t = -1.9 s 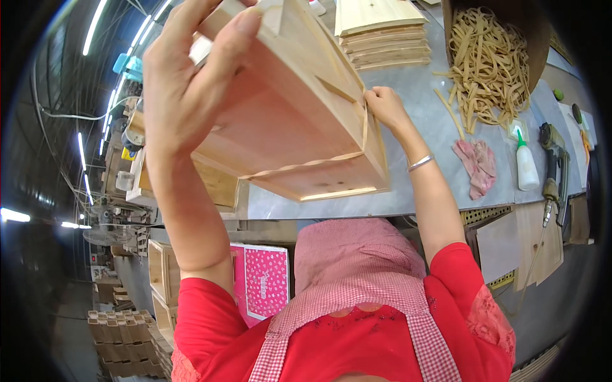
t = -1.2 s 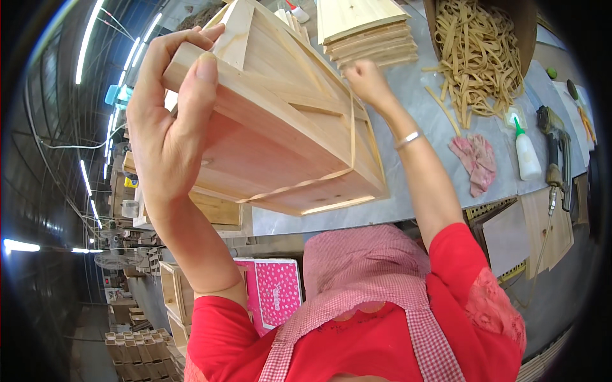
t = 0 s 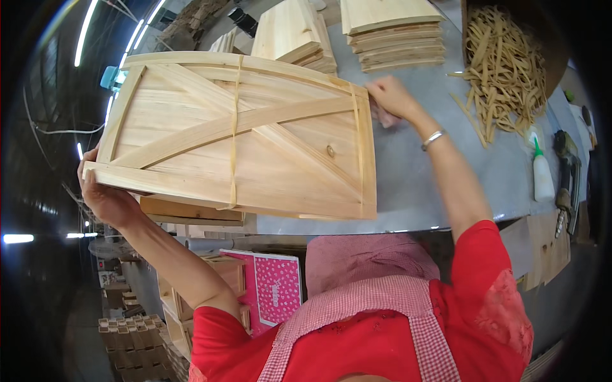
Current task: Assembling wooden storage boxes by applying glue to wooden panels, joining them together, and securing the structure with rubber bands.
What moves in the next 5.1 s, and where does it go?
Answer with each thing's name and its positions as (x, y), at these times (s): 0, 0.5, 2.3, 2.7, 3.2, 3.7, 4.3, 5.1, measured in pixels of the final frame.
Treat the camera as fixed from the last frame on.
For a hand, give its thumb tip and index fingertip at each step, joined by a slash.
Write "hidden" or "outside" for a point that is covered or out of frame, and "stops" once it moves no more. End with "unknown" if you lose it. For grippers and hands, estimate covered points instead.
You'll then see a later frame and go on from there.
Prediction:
wooden box with cross braces: (239, 137) (302, 123) hidden (289, 156) (357, 96) (333, 125) (335, 124) (346, 102)
pink rag: (385, 115) (480, 129) (480, 129) (480, 129) (480, 129) (485, 127) (490, 126) (289, 216)
tan rubber band: (234, 134) (379, 136) hidden (312, 188) (363, 142) (349, 159) (349, 158) (357, 147)
left hand: (88, 175)/(92, 151) (183, 74)/(193, 18) unknown
right hand: (365, 89)/(370, 99) (407, 119)/(411, 124) (412, 199)/(412, 184) (376, 205)/(391, 177) (441, 94)/(444, 84) (408, 160)/(414, 142) (497, 154)/(497, 147) (389, 131)/(393, 89)

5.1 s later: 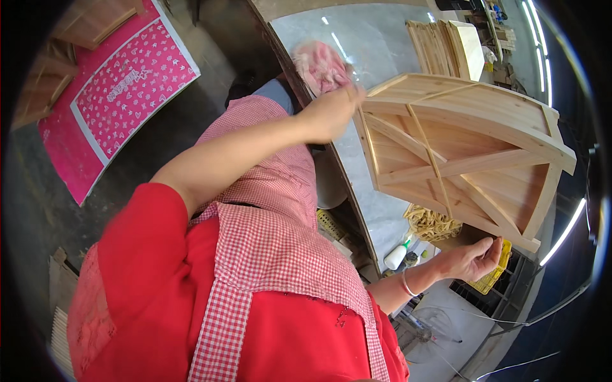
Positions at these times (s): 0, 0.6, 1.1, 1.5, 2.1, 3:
wooden box with cross braces: (459, 153) (462, 152) (459, 155) (461, 155) (470, 183) (480, 183)
pink rag: (320, 67) (321, 106) (399, 67) (349, 74) (401, 244) (399, 258)
tan rubber band: (430, 158) (430, 167) (424, 176) (419, 169) (444, 184) (467, 202)
left hand: (351, 108)/(364, 81) (358, 121)/(366, 105) (409, 62)/(411, 64) (374, 102)/(369, 100) (415, 167)/(416, 159) (459, 72)/(451, 73)
right hand: (490, 240)/(498, 239) (490, 224)/(489, 217) (487, 228)/(489, 222) (480, 230)/(483, 226) (414, 243)/(423, 238) (539, 234)/(528, 213)

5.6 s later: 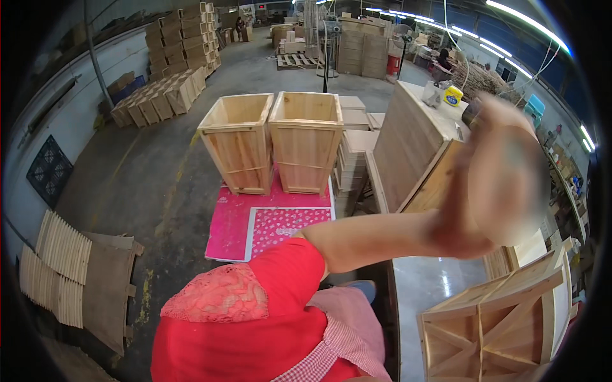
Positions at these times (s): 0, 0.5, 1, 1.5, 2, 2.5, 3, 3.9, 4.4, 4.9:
wooden box with cross braces: hidden (505, 300) (509, 320) (512, 303) (511, 313) (507, 320) (500, 285) (487, 277) (545, 280) (545, 280)
tan rubber band: hidden hidden hidden hidden hidden hidden hidden outside hidden (571, 255)
left hand: (518, 170)/(528, 149) (562, 241)/(555, 248) (557, 266)/(556, 270) (539, 242)/(537, 244) (556, 234)/(549, 244) (548, 254)/(547, 260) (552, 208)/(547, 225) (551, 205)/(546, 210) unknown

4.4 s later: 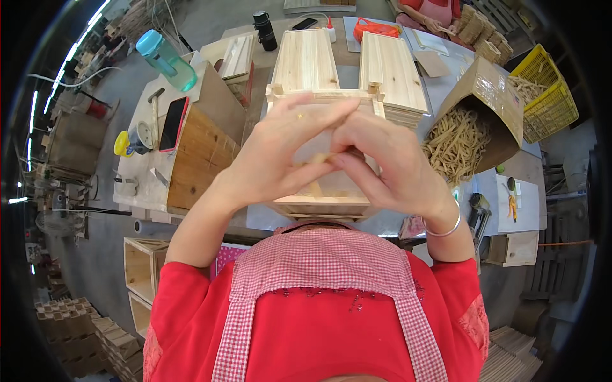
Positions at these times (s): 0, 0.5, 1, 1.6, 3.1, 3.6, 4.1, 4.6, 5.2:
wooden box with cross braces: (323, 153) (323, 153) (323, 153) (323, 153) (334, 135) (337, 135) (338, 131) (323, 151) (327, 137)
tan rubber band: (323, 160) (322, 96) (323, 164) (330, 204) hidden hidden hidden hidden hidden
left hand: (325, 151)/(347, 96) (263, 106)/(251, 107) (250, 205)/(248, 174) (266, 200)/(251, 192) (281, 111)/(279, 87) (282, 108)/(285, 91) (288, 52)/(299, 61) (262, 121)/(276, 133) (276, 111)/(276, 101)
right hand: (347, 156)/(347, 147) (386, 105)/(397, 103) (405, 200)/(416, 166) (397, 191)/(414, 194) (380, 102)/(377, 91) (393, 115)/(390, 95) (390, 128)/(387, 106) (372, 140)/(369, 117) (343, 80)/(335, 58)

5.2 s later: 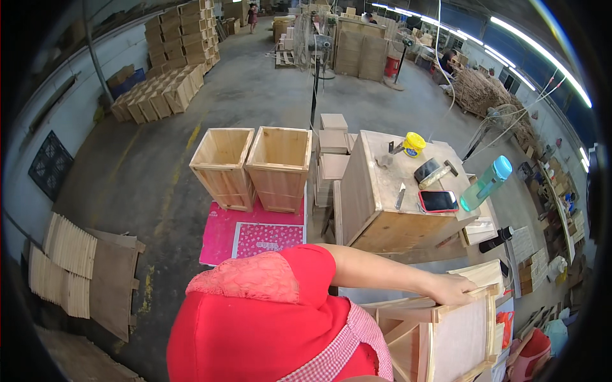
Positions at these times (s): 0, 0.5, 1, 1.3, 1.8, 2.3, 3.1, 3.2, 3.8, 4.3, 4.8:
wooden box with cross braces: (440, 336) (436, 346) (425, 342) (414, 341) (437, 351) (451, 347) (438, 323) (438, 326) (434, 310) stops
tan rubber band: hidden hidden hidden hidden (356, 335) (388, 344) (388, 325) (388, 328) (388, 317) stops
tan rubber band: hidden hidden hidden hidden hidden hidden (424, 296) (424, 295) (413, 310) (418, 307) (431, 302)
left hand: (466, 303)/(468, 297) (463, 311)/(470, 306) (437, 288)/(430, 296) (423, 306)/(422, 320) (493, 272)/(487, 297) (443, 279)/(439, 306) (446, 291)/(445, 297) (445, 294)/(444, 297) (426, 274)/(436, 277) (443, 281)/(448, 284) (456, 252)/(453, 276)
right hand: (483, 338)/(495, 327) (463, 371)/(486, 362) (459, 334)/(472, 314) (460, 242)/(460, 224) outside/(466, 376) outside (440, 368)/(457, 361) (435, 330)/(454, 316) (432, 317)/(441, 296) stops

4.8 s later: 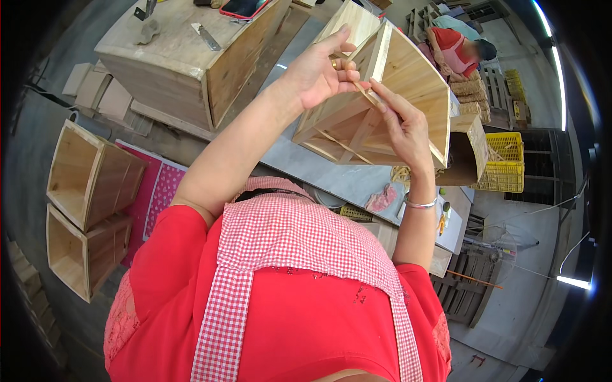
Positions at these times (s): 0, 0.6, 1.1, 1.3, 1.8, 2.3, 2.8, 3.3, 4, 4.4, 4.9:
wooden box with cross braces: (381, 103) (389, 91) (406, 90) (417, 101) (428, 118) (441, 124) (441, 132) (445, 127) (465, 130) (376, 95) (352, 120)
pink rag: (381, 199) (381, 199) (381, 199) (381, 199) (381, 199) (381, 199) (381, 199) (381, 199) (395, 183) (386, 183) hidden
tan rubber band: (344, 147) (344, 143) (354, 137) (358, 142) (395, 156) hidden hidden hidden hidden hidden hidden
tan rubber band: (366, 95) (365, 66) (358, 59) (357, 58) (407, 134) hidden hidden hidden hidden hidden hidden
left hand: (344, 29)/(356, 52) (366, 2)/(367, 15) (371, 1)/(370, 14) (375, 3)/(373, 19) (416, 71)/(414, 59) (430, 162)/(449, 150) (428, 162)/(442, 147) (426, 167)/(441, 143) (452, 187)/(480, 176) (384, 57)/(356, 35) (321, 96)/(281, 99)
right hand: (382, 106)/(374, 84) (381, 110)/(375, 87) (379, 110)/(373, 87) (378, 112)/(372, 89) (435, 161)/(449, 149) (441, 157)/(434, 146) (435, 146)/(424, 148) (403, 165)/(403, 163) (450, 184)/(449, 178) (402, 167)/(403, 162) (417, 105)/(410, 90)

